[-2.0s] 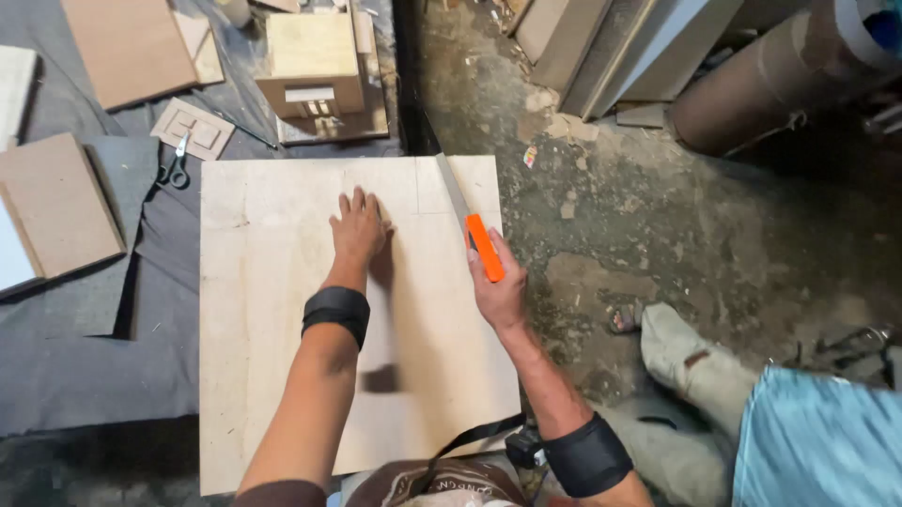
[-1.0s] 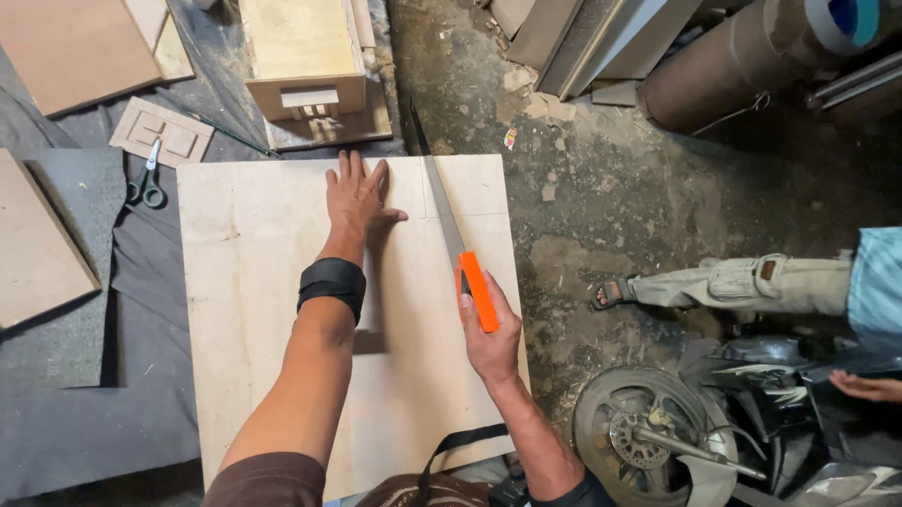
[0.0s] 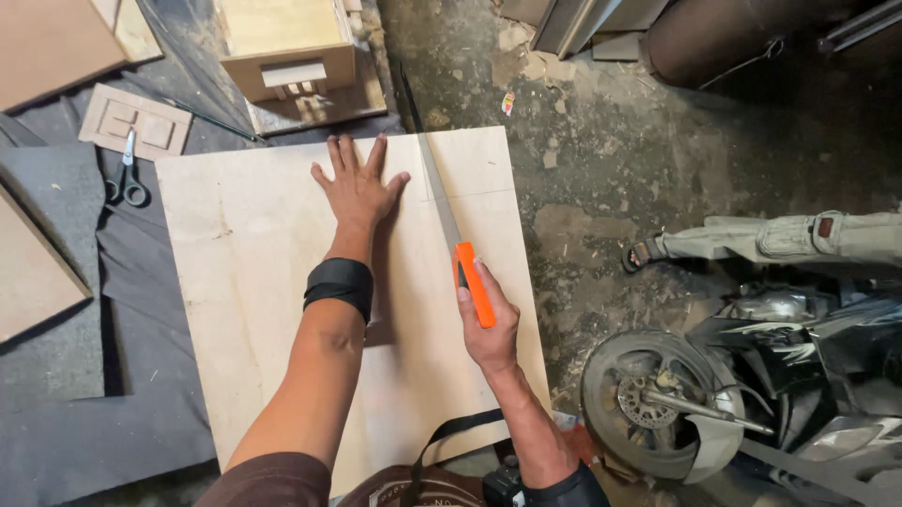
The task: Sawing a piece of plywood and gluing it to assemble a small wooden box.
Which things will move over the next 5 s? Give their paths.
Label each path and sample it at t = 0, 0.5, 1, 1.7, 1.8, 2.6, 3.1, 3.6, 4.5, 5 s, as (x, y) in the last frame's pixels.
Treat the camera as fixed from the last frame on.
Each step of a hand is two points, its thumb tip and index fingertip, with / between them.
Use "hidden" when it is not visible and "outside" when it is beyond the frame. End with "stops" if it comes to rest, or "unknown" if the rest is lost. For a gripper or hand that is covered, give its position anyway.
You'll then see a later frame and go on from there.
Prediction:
hand saw with orange handle: (448, 218) (439, 197) (432, 164) (442, 167) (438, 180) (445, 199) (448, 221) (446, 230) (443, 223) (441, 212)
large square plywood sheet: (355, 303) (357, 308) (358, 307) (362, 303) (364, 311) (365, 302) (363, 296) (365, 310) (370, 328) (364, 307)
right hand: (463, 290)/(480, 260) (454, 269)/(470, 244) (447, 228)/(458, 200) (442, 221)/(458, 195) (433, 236)/(456, 197) (459, 263)/(468, 236) (465, 292)/(469, 266) (465, 305)/(469, 278) (460, 263)/(464, 238) (462, 276)/(467, 250)

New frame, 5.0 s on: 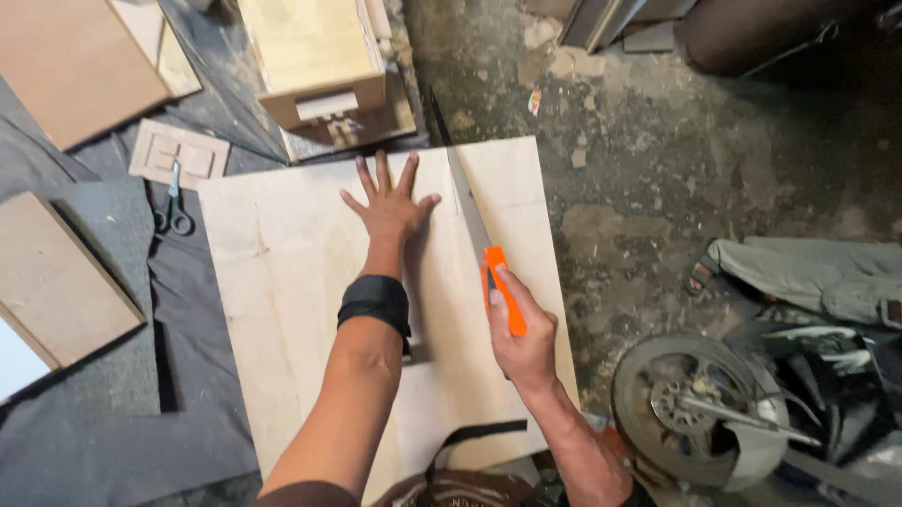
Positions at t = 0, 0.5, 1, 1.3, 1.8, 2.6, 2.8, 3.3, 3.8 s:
hand saw with orange handle: (476, 228) (483, 230) (485, 237) (470, 190) (476, 184) (479, 231) (471, 209) (474, 220) (475, 220)
large square plywood sheet: (395, 313) (392, 309) (394, 312) (392, 301) (392, 287) (392, 314) (390, 308) stops
right hand: (497, 294)/(502, 267) (505, 294)/(509, 267) (504, 305)/(507, 277) (478, 229)/(485, 207) (487, 248)/(493, 227) (498, 282)/(500, 260) (485, 267)/(490, 246) (489, 270)/(495, 250) (489, 263)/(493, 242)

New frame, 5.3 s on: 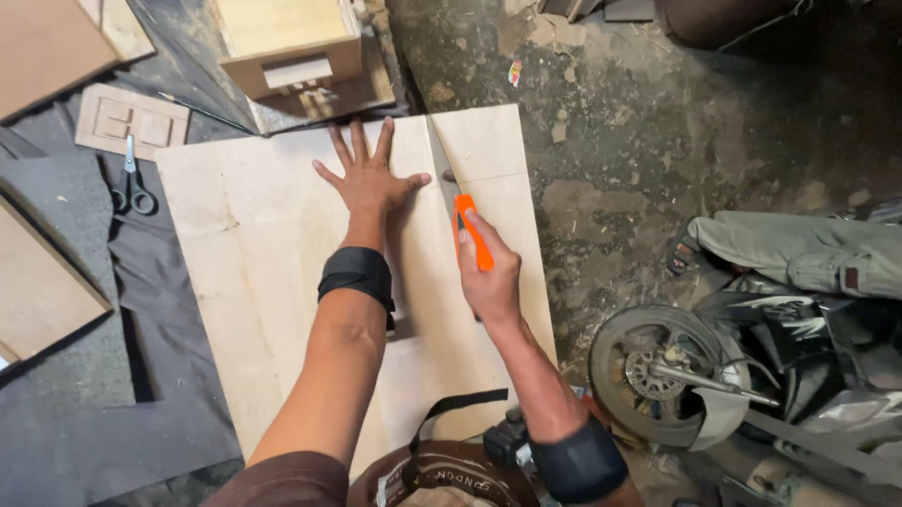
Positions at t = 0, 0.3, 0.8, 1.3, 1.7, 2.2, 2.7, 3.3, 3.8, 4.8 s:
hand saw with orange handle: (452, 197) (467, 229) (461, 252) (451, 203) (466, 239) (462, 252) (453, 223) (452, 209) (486, 285) (587, 287)
large square plywood sheet: (366, 282) (365, 281) (366, 300) (364, 279) (365, 287) (361, 283) (363, 300) (360, 279) (360, 281) (357, 291)
left hand: (432, 180)/(389, 118) (431, 181)/(387, 117) (428, 193)/(385, 133) (426, 194)/(386, 131) (428, 193)/(385, 131) (427, 187)/(382, 125) (428, 183)/(384, 120) (427, 185)/(387, 122) (428, 180)/(384, 119) (394, 226)/(373, 179)
right hand: (466, 236)/(471, 212) (493, 284)/(496, 258) (479, 310)/(484, 285) (464, 249)/(467, 227) (486, 287)/(488, 263) (481, 310)/(486, 282) (468, 250)/(473, 229) (468, 245)/(472, 224) (521, 355)/(525, 321) (600, 363)/(616, 331)

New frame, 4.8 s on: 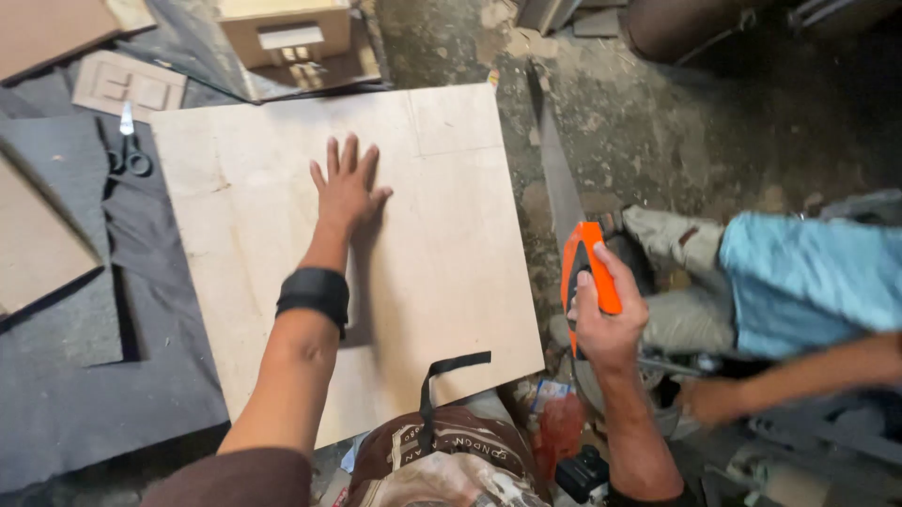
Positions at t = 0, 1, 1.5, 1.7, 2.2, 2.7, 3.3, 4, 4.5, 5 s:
hand saw with orange handle: (567, 208) (538, 211) (576, 176) (626, 129) (690, 36) (750, 1) (676, 12) (658, 152) (648, 185) (654, 166)
large square plywood sheet: (352, 253) (384, 246) (400, 190) (435, 148) (563, 85) (618, 106) (517, 188) (487, 251) (498, 245) (533, 236)
left hand: (388, 190)/(370, 146) (247, 283)/(213, 300) (227, 270)/(244, 291) (261, 249)/(282, 274) (443, 176)/(455, 176) (563, 177)/(540, 176) (497, 300)/(480, 291) (466, 396)/(451, 374) (471, 400)/(470, 391) (404, 201)/(394, 188)
right hand: (582, 277)/(594, 247) (543, 215)/(541, 204) (570, 184)/(566, 174) (620, 137)/(618, 127) (681, 39)/(677, 32) (729, 17)/(733, 6) (668, 35)/(668, 24) (652, 148)/(654, 142) (635, 179)/(632, 172) (642, 161)/(642, 153)

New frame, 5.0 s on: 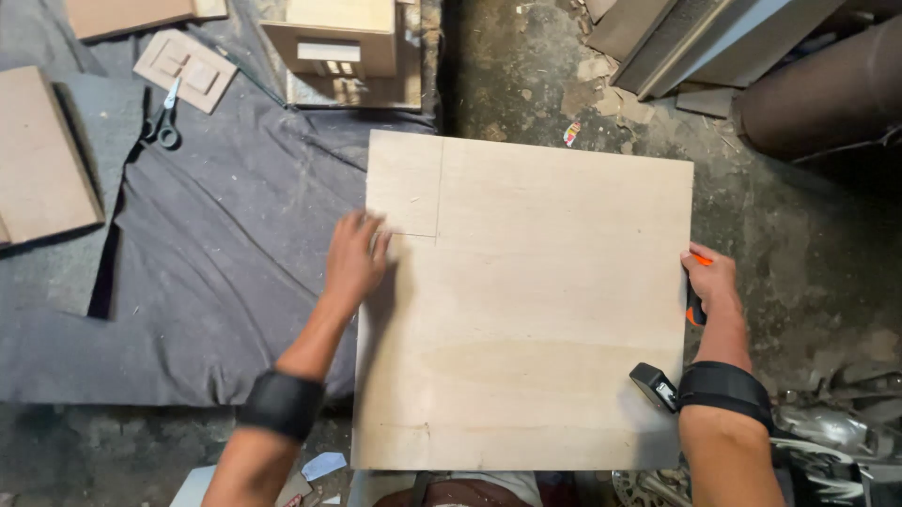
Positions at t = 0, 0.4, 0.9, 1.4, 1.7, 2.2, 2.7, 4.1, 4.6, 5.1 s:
hand saw with orange handle: (698, 263) (688, 269) (716, 211) (436, 189) (419, 194) (420, 190) (409, 206) (416, 185) (405, 177) (409, 156)
large square plywood sheet: (524, 303) (510, 314) (492, 302) (467, 297) (473, 289) (473, 284) (478, 286) (483, 282) stops
left hand: (386, 234)/(381, 218) (407, 169)/(398, 151) (402, 162)/(403, 132) (404, 166)/(401, 138) (411, 152)/(410, 128) (415, 142)/(406, 128) (424, 135)/(404, 130) (425, 129)/(406, 121) stops
right hand: (683, 254)/(688, 245) (679, 272)/(687, 262) (693, 251)/(725, 231) (431, 259)/(460, 233) (410, 267)/(438, 240) (413, 270)/(441, 240) (400, 277)/(428, 248) (408, 251)/(432, 230) (393, 250)/(409, 224) (401, 212)/(412, 189)

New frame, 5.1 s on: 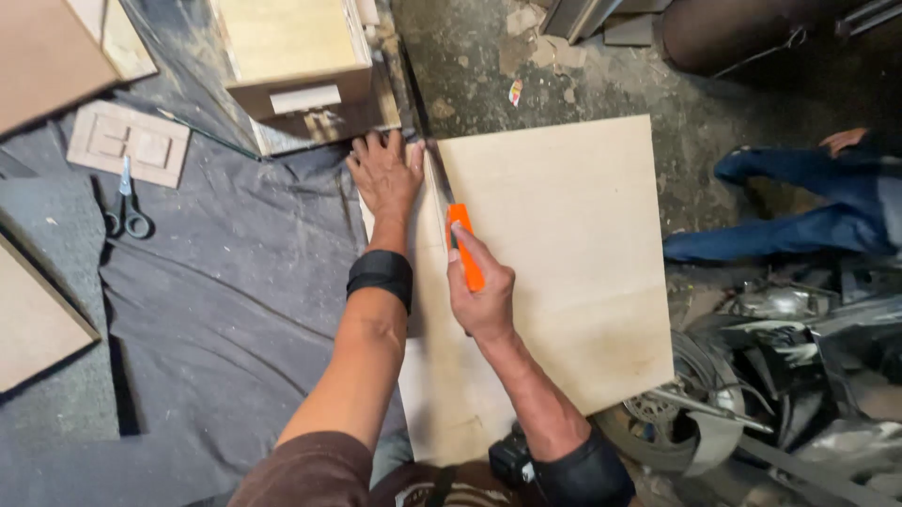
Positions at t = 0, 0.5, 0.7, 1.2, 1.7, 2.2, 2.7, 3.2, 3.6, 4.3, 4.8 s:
hand saw with orange handle: (447, 194) (448, 205) (445, 173) (441, 187) (442, 201) (444, 215) (443, 192) (453, 209) (466, 231) (444, 187) (442, 207)
left hand: (421, 145)/(396, 140) (417, 144)/(396, 144) (417, 146)/(399, 148) (418, 157)/(401, 153) (414, 151)/(395, 154) (413, 149)/(394, 149) (411, 180)/(403, 153) (416, 178)/(408, 144) (416, 175)/(409, 141) (413, 179)/(406, 145) (409, 182)/(401, 150)
right hand: (456, 255)/(459, 228) (459, 274)/(463, 244) (450, 226)/(454, 200) (447, 235)/(450, 208) (455, 267)/(457, 241) (460, 279)/(462, 250) (442, 248)/(452, 204) (468, 265)/(471, 235) (488, 304)/(487, 275) (452, 230)/(457, 204) (453, 266)/(458, 237)

